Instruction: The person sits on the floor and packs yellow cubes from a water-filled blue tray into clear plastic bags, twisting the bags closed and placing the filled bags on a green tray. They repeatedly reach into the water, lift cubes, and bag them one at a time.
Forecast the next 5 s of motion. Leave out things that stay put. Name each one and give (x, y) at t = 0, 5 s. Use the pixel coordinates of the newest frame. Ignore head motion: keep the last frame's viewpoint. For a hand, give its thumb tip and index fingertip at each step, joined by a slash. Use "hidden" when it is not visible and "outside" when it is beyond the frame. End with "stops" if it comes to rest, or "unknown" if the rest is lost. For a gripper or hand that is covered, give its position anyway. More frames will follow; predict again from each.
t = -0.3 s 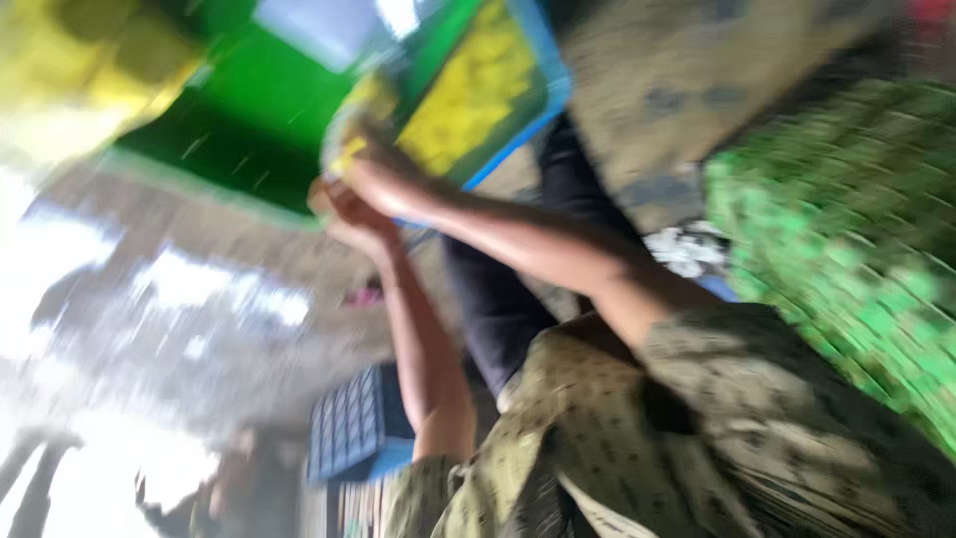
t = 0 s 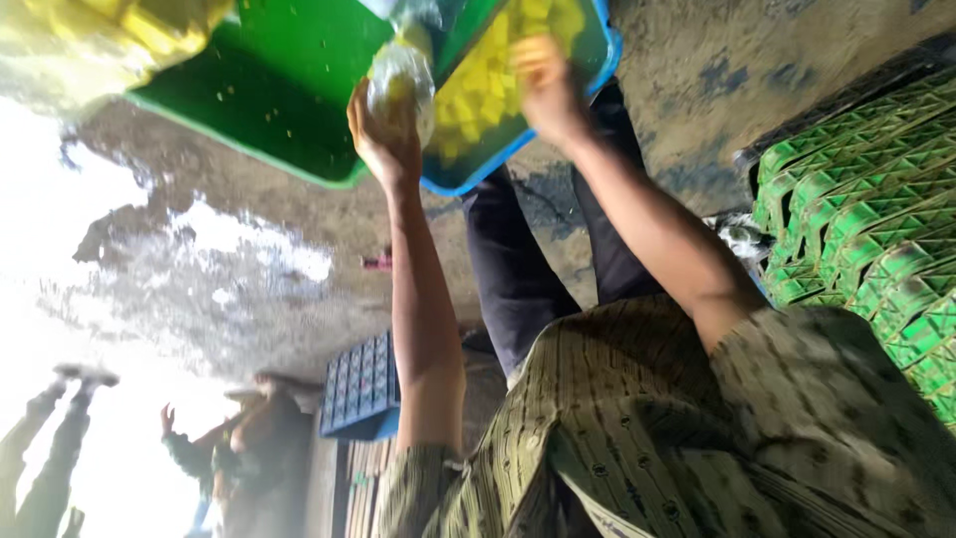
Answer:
clear plastic bag of yellow cubes: (400, 87) (387, 73)
left hand: (406, 91)/(367, 72) (390, 97)/(324, 96)
right hand: (505, 65)/(504, 53) (448, 26)/(454, 2)

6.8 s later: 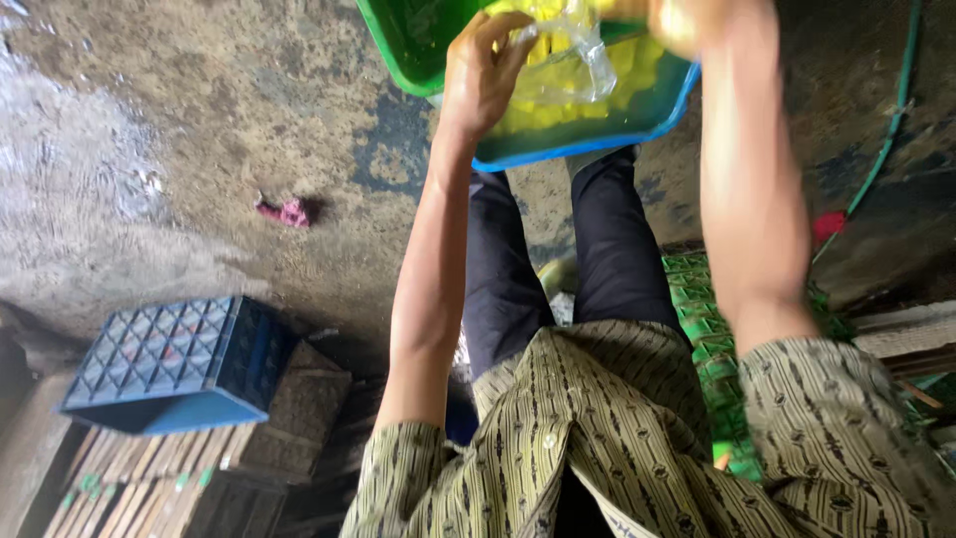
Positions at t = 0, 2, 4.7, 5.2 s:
clear plastic bag of yellow cubes: (556, 39) outside hidden hidden
left hand: (528, 36)/(523, 15) outside outside (813, 31)/(795, 20)
right hand: (605, 36)/(605, 10) outside unknown

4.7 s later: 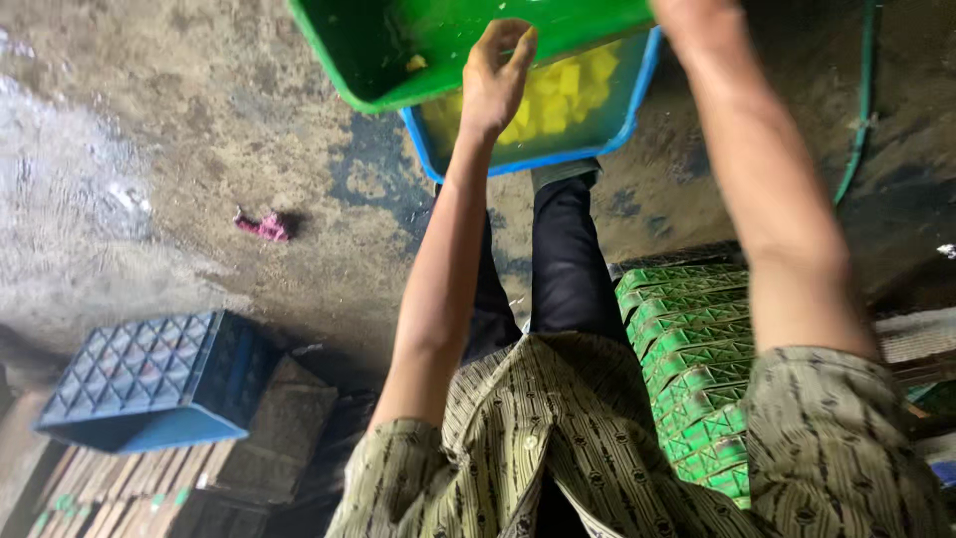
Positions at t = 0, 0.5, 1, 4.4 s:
clear plastic bag of yellow cubes: hidden (763, 57) (623, 142) hidden
left hand: (535, 24)/(525, 15) (719, 63)/(705, 53) (593, 173)/(594, 143) (487, 80)/(497, 87)

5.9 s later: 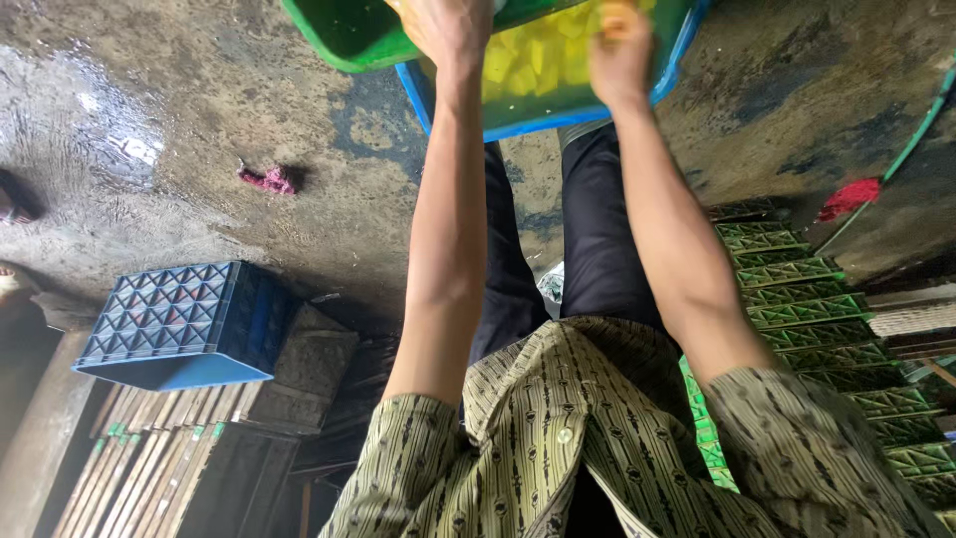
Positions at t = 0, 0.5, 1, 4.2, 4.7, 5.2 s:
clear plastic bag of yellow cubes: hidden (446, 27) outside hidden hidden (458, 54)

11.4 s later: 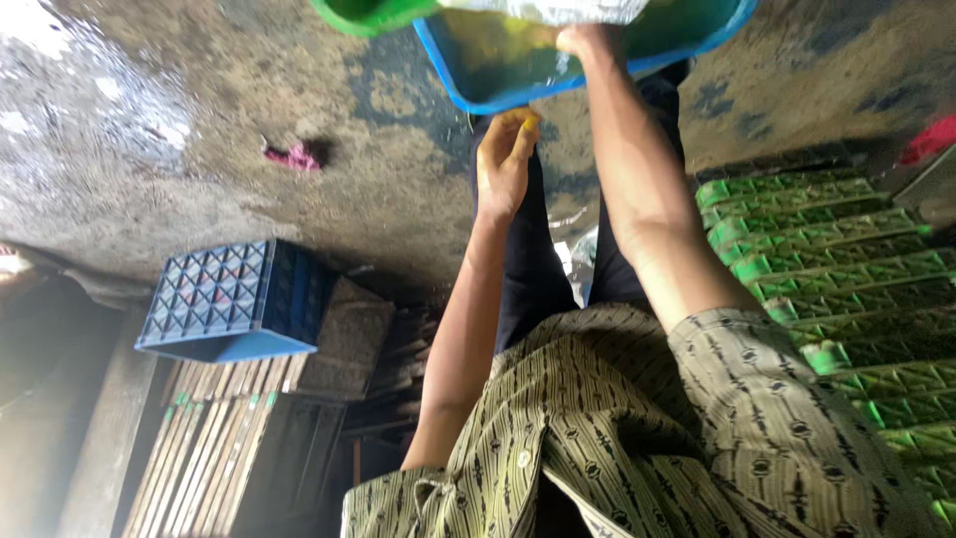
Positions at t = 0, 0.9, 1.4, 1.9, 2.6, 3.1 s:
clear plastic bag of yellow cubes: (553, 9) (553, 9) (553, 9) outside outside outside
handful of yellow cubes: hidden (652, 81) (651, 80) (654, 65) outside hidden
left hand: (531, 125)/(536, 119) (565, 23)/(617, 13) (577, 30)/outside outside outside outside
right hand: (543, 29)/outside (612, 120)/(631, 48) (634, 87)/(625, 36) (665, 75)/(643, 5) outside outside

